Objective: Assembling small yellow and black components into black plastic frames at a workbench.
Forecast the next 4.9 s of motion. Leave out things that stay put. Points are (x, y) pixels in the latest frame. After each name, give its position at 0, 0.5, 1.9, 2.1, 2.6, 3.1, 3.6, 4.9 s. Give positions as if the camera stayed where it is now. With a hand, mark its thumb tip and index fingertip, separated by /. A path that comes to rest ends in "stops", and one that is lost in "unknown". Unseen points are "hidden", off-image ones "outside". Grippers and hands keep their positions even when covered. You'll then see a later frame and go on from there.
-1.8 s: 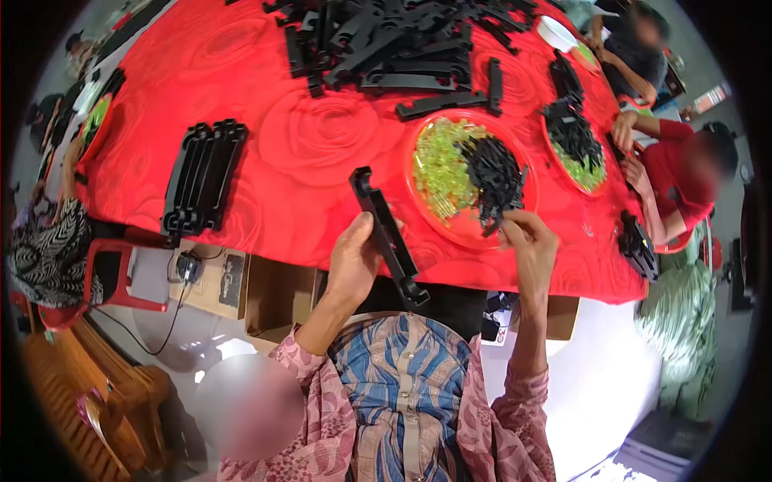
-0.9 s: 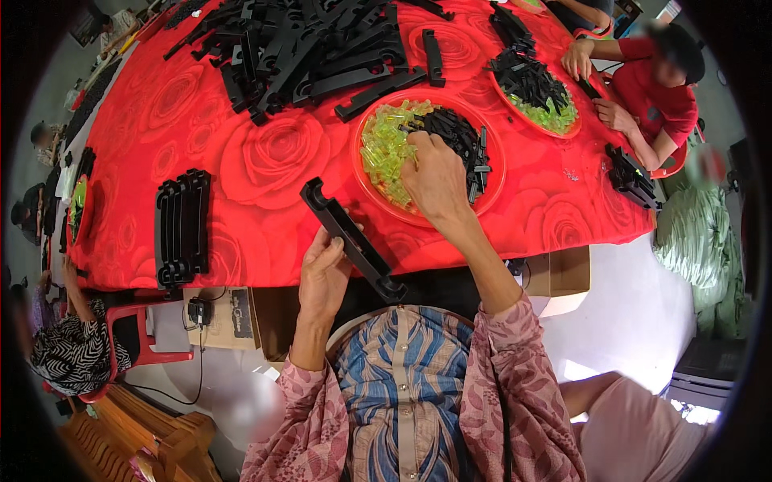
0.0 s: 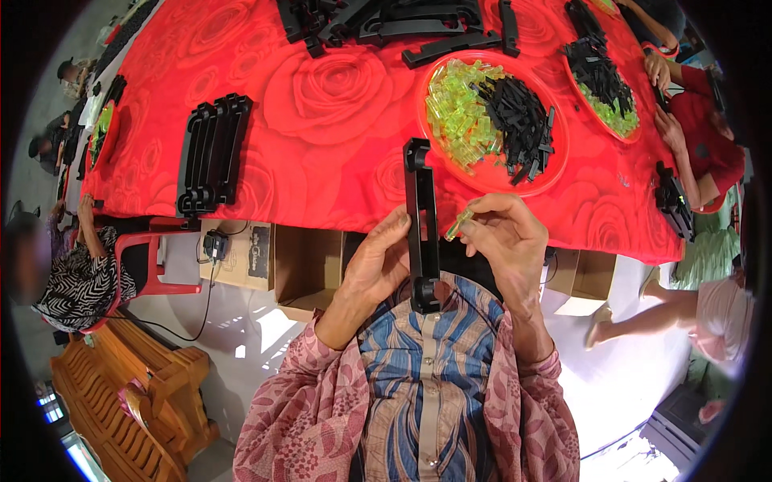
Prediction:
small yellow-green vial: (458, 224) (448, 220) (438, 224) hidden hidden hidden hidden hidden
left hand: (403, 217)/(421, 207) (406, 229)/(423, 225) (409, 233)/(419, 228) (410, 235)/(424, 229) (412, 239)/(425, 230) (412, 243)/(425, 232) (407, 238)/(421, 224) (417, 248)/(421, 219)
right hand: (464, 228)/(473, 207) (451, 223)/(457, 214) (438, 229)/(443, 221) (440, 234)/(444, 220) (440, 240)/(441, 221) (438, 232)/(450, 215) (431, 236)/(437, 219) (440, 237)/(439, 216)

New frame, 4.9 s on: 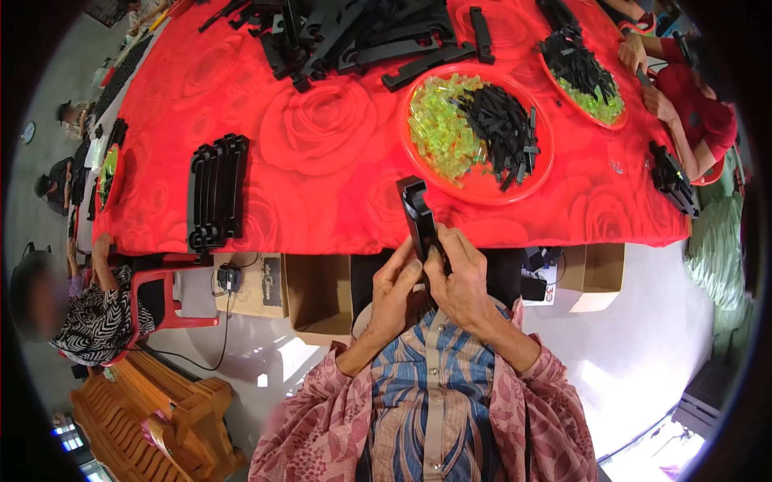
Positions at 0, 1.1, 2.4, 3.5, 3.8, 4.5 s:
long black plastic frame: (426, 237) (414, 245) (416, 248) (420, 247) (419, 248) (413, 248)
left hand: (416, 263)/(418, 235) (410, 263)/(413, 237) (403, 259)/(424, 254) (405, 256)/(427, 253) (404, 258)/(426, 254) (406, 264)/(419, 246)
right hand: (436, 251)/(432, 230) (430, 260)/(437, 229) (440, 299)/(426, 250) (438, 299)/(430, 255) (438, 302)/(430, 260) (433, 281)/(423, 235)

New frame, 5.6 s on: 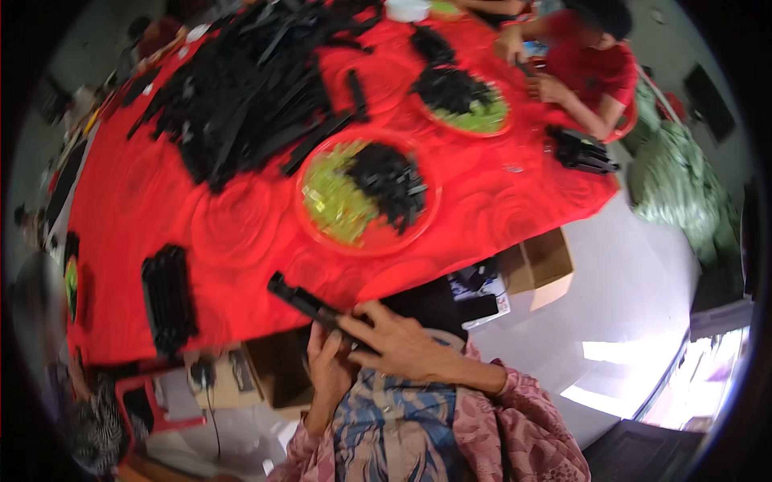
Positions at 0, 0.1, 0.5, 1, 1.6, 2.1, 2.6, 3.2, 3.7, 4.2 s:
long black plastic frame: (328, 317) (318, 300) (308, 315) (322, 322) (324, 311) (340, 304) (333, 314) (340, 317) (341, 313) (336, 326)
small yellow-green vial: hidden hidden (317, 316) hidden hidden (345, 302) (337, 315) (344, 317) (346, 314) (338, 326)
small flat black strip: hidden hidden hidden hidden hidden hidden hidden (420, 207) (386, 265) (356, 316)
left hand: (337, 334)/(332, 311) (336, 323)/(327, 298) (312, 332)/(316, 300) (324, 334)/(328, 309) (334, 329)/(340, 305) (339, 316)/(341, 298) (331, 323)/(335, 307) (332, 321)/(337, 307) (334, 312)/(335, 299) (317, 320)/(328, 305)
right hand: (353, 356)/(342, 318) (363, 345)/(343, 315) (365, 345)/(335, 319) (366, 351)/(336, 319) (368, 342)/(339, 312) (372, 339)/(358, 308) (423, 210)/(424, 196) (421, 215)/(421, 202) (404, 273)/(392, 260) (378, 314)/(365, 304)

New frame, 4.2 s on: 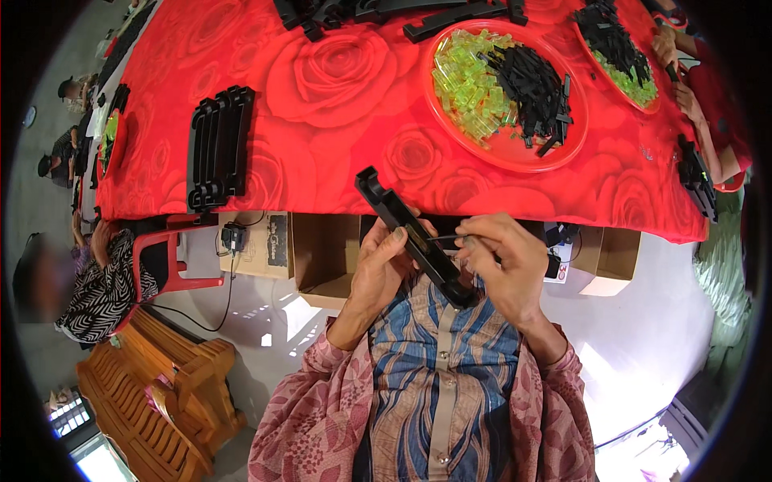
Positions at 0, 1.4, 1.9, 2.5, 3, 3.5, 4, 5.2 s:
long black plastic frame: (415, 239) (420, 247) (420, 247) (420, 247) (423, 249) (424, 249) (424, 251) (436, 252)
small flat black strip: (449, 237) (436, 260) (431, 254) (430, 254) (431, 255) (433, 257) (431, 255) (441, 256)
left hand: (396, 225)/(411, 210) (398, 236)/(430, 217) (399, 241)/(430, 219) (399, 245)/(433, 220) (400, 241)/(428, 222) (402, 241)/(428, 221) (403, 249)/(428, 222) (417, 251)/(444, 232)
right hand: (474, 243)/(466, 227) (458, 293)/(453, 274) (454, 288)/(448, 266) (457, 292)/(448, 268) (452, 291)/(446, 270) (458, 298)/(449, 271) (451, 303)/(446, 283) (458, 298)/(457, 291)

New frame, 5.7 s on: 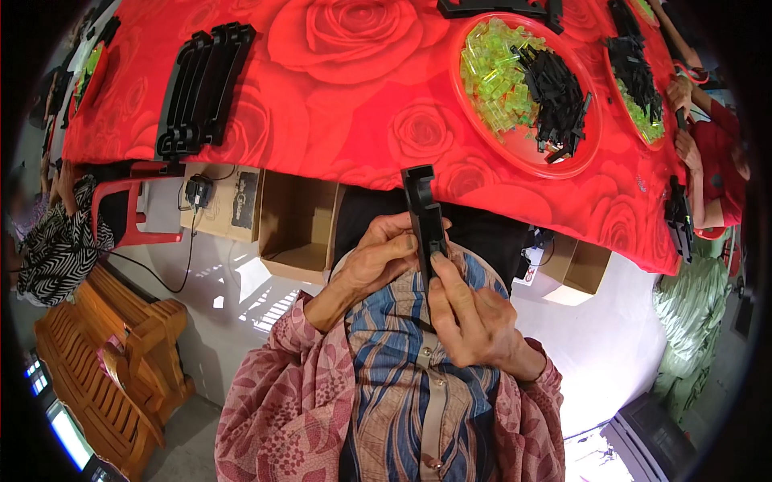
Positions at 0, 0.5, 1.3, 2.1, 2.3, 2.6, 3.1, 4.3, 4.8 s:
left hand: (414, 241)/(445, 222) (412, 239)/(439, 223) (412, 231)/(434, 213) (406, 230)/(432, 217) stops
right hand: (443, 294)/(448, 290) (447, 291)/(448, 285) (452, 284)/(456, 273) (447, 283)/(452, 278) (447, 284)/(451, 279) (445, 281)/(449, 270) (447, 285)/(447, 276) (446, 287)/(448, 278) (446, 289)/(447, 282)

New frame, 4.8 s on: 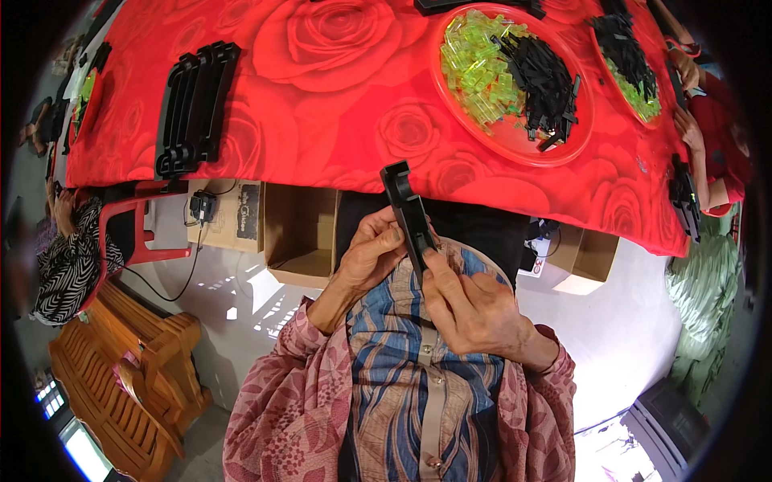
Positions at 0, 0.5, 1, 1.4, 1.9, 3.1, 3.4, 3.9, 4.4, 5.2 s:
small yellow-green vial: hidden hidden hidden hidden hidden (427, 245) (417, 236) (411, 236) (413, 236) hidden
small flat black strip: (422, 243) (425, 242) (426, 246) (425, 245) (426, 249) (456, 238) (451, 234) (446, 231) (457, 244) (413, 238)
left hand: (396, 233)/(421, 215) (400, 233)/(423, 217) (401, 242)/(424, 218) (396, 237)/(421, 219) (399, 243)/(426, 224) (393, 219)/(422, 208) (381, 211)/(414, 205) (376, 212)/(411, 201) (374, 216)/(408, 201) (373, 221)/(407, 201)
right hand: (444, 287)/(444, 280) (447, 286)/(453, 289) (437, 291)/(446, 291) (440, 287)/(446, 286) (440, 293)/(448, 296) (468, 271)/(475, 266) (461, 269)/(467, 258) (460, 265)/(463, 254) (462, 272)/(470, 258) (432, 273)/(435, 267)

